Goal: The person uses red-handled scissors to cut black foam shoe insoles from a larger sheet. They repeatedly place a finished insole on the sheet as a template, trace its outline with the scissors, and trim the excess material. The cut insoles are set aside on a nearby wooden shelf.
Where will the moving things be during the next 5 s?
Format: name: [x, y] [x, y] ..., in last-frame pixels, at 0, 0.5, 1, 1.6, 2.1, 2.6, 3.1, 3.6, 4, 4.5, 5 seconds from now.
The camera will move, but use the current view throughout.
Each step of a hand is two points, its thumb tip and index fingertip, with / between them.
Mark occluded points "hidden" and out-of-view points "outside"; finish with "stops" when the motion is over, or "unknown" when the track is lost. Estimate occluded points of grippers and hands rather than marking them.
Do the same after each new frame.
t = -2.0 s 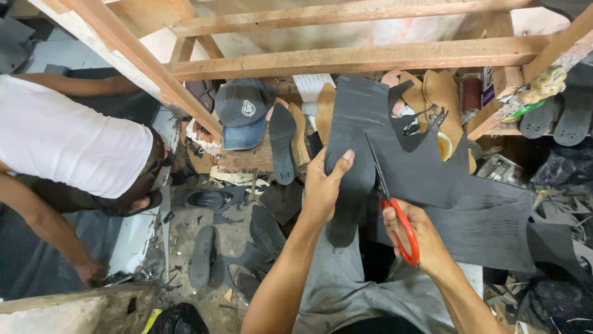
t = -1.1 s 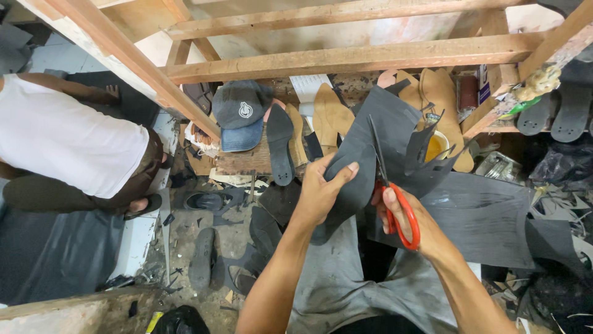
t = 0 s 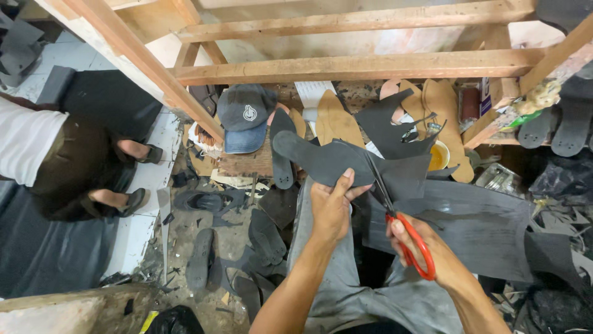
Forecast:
red-handled scissors: [393, 216] [394, 208] [385, 203] [391, 196] [386, 199] [398, 187] [416, 152] [424, 153] [406, 159] [396, 156] [351, 138]
black pointed insole: [326, 161] [332, 145] [332, 139] [337, 133] [336, 132] [341, 140] [384, 172] [386, 184] [366, 198] [353, 216] [335, 207]
jagged black foam sheet remnant: [398, 153] [400, 153] [407, 153] [383, 164] stops
left hand: [349, 173]/[350, 168] [348, 161]/[352, 152] [347, 159]/[345, 145] [344, 167]/[344, 147] [340, 167]/[341, 147] [339, 172]/[345, 156] [366, 150]/[364, 141] [386, 170]/[378, 158] [363, 176]/[367, 173] [353, 192]/[359, 195] [334, 197]/[332, 179]
right hand: [395, 221]/[392, 239] [394, 212]/[398, 233] [389, 207]/[375, 221] [394, 199]/[397, 225] [387, 201]/[388, 224] [406, 183]/[388, 207] [398, 175]/[404, 177] [398, 171]/[414, 173] [382, 177]/[393, 170] [371, 167]/[379, 165] [346, 146]/[364, 141]

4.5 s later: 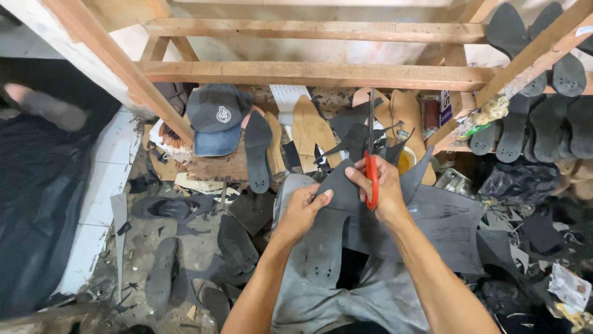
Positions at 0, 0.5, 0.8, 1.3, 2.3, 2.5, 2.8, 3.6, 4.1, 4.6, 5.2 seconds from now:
red-handled scissors: [371, 160] [325, 143] stops
black pointed insole: [332, 218] [314, 210] [316, 194] [342, 178] [259, 145] [249, 141] [249, 147] stops
jagged black foam sheet remnant: [385, 153] [385, 153] [385, 153] [385, 153] [385, 153] [385, 153] [385, 153] [383, 153] [377, 133] [368, 135] [362, 121]
rectangular black foam sheet: [422, 225] [422, 225] [422, 225] [422, 225] [422, 225] [422, 225] [422, 225] [407, 223] [375, 195] [381, 208] [317, 253]
left hand: [330, 194]/[336, 197] [312, 200]/[309, 182] [314, 186]/[312, 173] [345, 199]/[347, 187] [279, 167]/[244, 149] [268, 164]/[240, 146] [320, 202]/[314, 175] [346, 209]/[340, 184] [304, 186]/[298, 160] [309, 205]/[302, 182] [241, 234]/[245, 210]
right hand: [348, 171]/[354, 169] [321, 150]/[338, 146] [322, 132]/[329, 131] [350, 122]/[347, 122] [345, 159]/[339, 159] [345, 157]/[341, 155] [331, 156]/[336, 141] [372, 181]/[367, 162] [396, 134]/[400, 121] [389, 124]/[384, 105] [320, 157]/[329, 160]

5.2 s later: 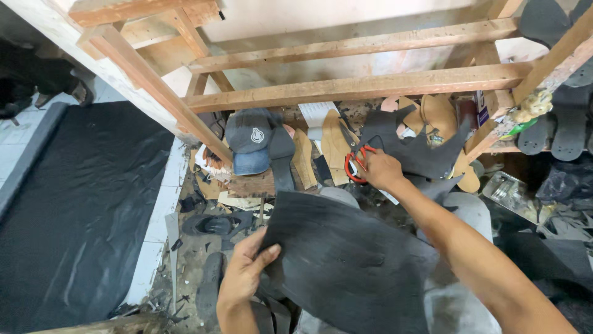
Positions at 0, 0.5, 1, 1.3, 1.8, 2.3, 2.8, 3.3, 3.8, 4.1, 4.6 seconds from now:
rectangular black foam sheet: [350, 264] [410, 231] [427, 186] [437, 184] [438, 186] [430, 185] [439, 186] stops
black pointed insole: hidden hidden outside outside outside [452, 196] [408, 233] [398, 231] stops
left hand: [277, 246]/[280, 223] [308, 214]/[305, 194] [380, 198]/[378, 177] [383, 193]/[382, 175] [383, 188]/[388, 182] [377, 189]/[384, 188] [370, 190]/[381, 189] stops
right hand: [351, 169]/[361, 171] [483, 218]/[479, 189] [513, 105]/[513, 92] outside outside [441, 203]/[428, 203] [385, 251]/[403, 225] [376, 247]/[399, 234] [376, 243]/[398, 228] stops

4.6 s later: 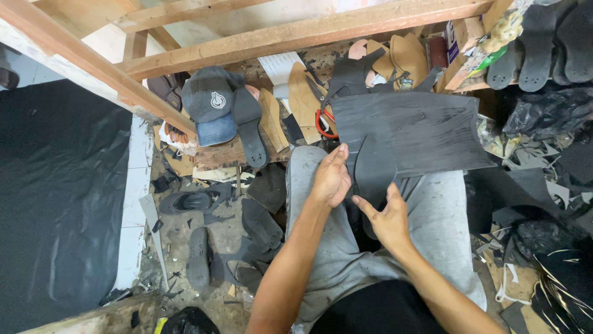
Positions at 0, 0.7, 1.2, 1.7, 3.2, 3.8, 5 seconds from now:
red-handled scissors: [323, 111] [323, 111] [323, 111] [323, 111] [338, 134] hidden [351, 176]
rectangular black foam sheet: [408, 133] [407, 134] [408, 135] [407, 141] [340, 71] [340, 96] [294, 94]
black pointed insole: [373, 182] [372, 182] [371, 183] [366, 188] [316, 130] [304, 154] [299, 144]
left hand: [343, 148]/[354, 142] [343, 150]/[352, 143] [370, 165]/[369, 149] [371, 180]/[371, 172] [319, 125]/[319, 116] [309, 139]/[309, 130] [287, 126]/[283, 119]
right hand: [354, 198]/[370, 179] [350, 196]/[367, 179] [357, 194]/[370, 180] [380, 181]/[381, 184] [326, 120]/[331, 111] [320, 102]/[319, 100] [355, 179]/[348, 195]

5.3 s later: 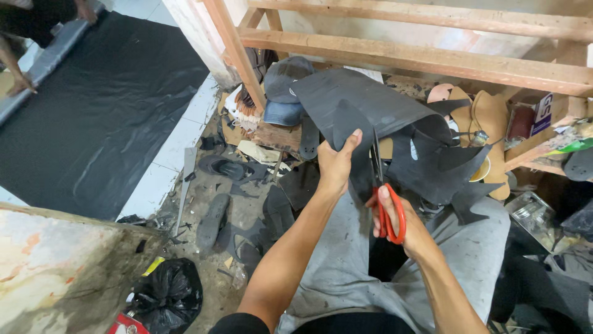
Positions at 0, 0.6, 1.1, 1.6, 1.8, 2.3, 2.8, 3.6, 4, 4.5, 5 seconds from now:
red-handled scissors: [382, 188] [383, 175] [377, 167] [371, 166] [370, 170] [366, 154] [368, 146] [400, 170] [391, 161] [385, 156] [381, 152]
rectangular black foam sheet: [375, 111] [363, 100] [358, 98] [353, 97] [347, 105] [353, 105] [364, 107] [378, 127] [379, 127] [382, 120] [392, 116]
black pointed insole: [355, 150] [352, 151] [341, 153] [330, 148] [327, 148] [329, 155] [328, 155] [328, 152] [317, 129] [322, 112] [327, 113]
left hand: [357, 134]/[354, 127] [352, 131]/[353, 126] [343, 128]/[344, 124] [333, 123]/[334, 121] [332, 126]/[334, 123] [332, 133]/[335, 127] [339, 139]/[339, 128] [325, 146]/[323, 140] [331, 137]/[332, 130] [335, 127]/[338, 115] [334, 119]/[336, 109]
right hand: [385, 187]/[370, 209] [386, 173]/[374, 200] [378, 166]/[374, 192] [377, 164]/[367, 192] [378, 164]/[366, 192] [370, 151]/[366, 180] [375, 144]/[359, 171] [398, 166]/[411, 194] [391, 163]/[399, 187] [388, 158]/[388, 180] [382, 156]/[388, 177]

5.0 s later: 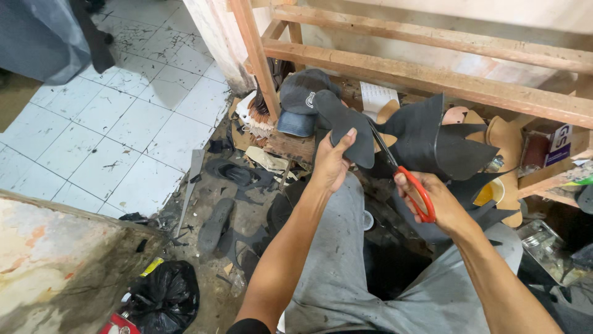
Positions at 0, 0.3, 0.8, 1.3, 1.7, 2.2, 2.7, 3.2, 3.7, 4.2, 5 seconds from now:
red-handled scissors: [399, 171] [397, 168] [397, 166] [404, 159] [433, 151] [437, 165] [421, 199] [413, 243] [431, 190] [432, 203] [434, 201]
rectangular black foam sheet: [428, 141] [441, 149] [434, 147] [443, 171] stops
black pointed insole: [344, 128] [349, 124] [347, 119] [334, 116] [347, 135] [342, 129] [366, 169] [387, 175] [369, 137] [374, 123] [373, 121]
left hand: [352, 134]/[353, 124] [358, 139]/[359, 128] [353, 136]/[354, 123] [346, 139]/[350, 123] [360, 151]/[359, 136] [332, 132]/[331, 123] [341, 127]/[352, 123] [355, 134]/[366, 130] [363, 134]/[361, 129] [369, 167]/[387, 161] [365, 162]/[380, 159]
right hand: [398, 175]/[402, 196] [396, 172]/[396, 190] [398, 172]/[397, 189] [426, 162]/[394, 189] [475, 152]/[415, 182] [443, 170]/[418, 186] [410, 207]/[411, 213] [404, 217]/[411, 195] [423, 199]/[427, 209] [419, 221]/[443, 219] [417, 217]/[445, 220]

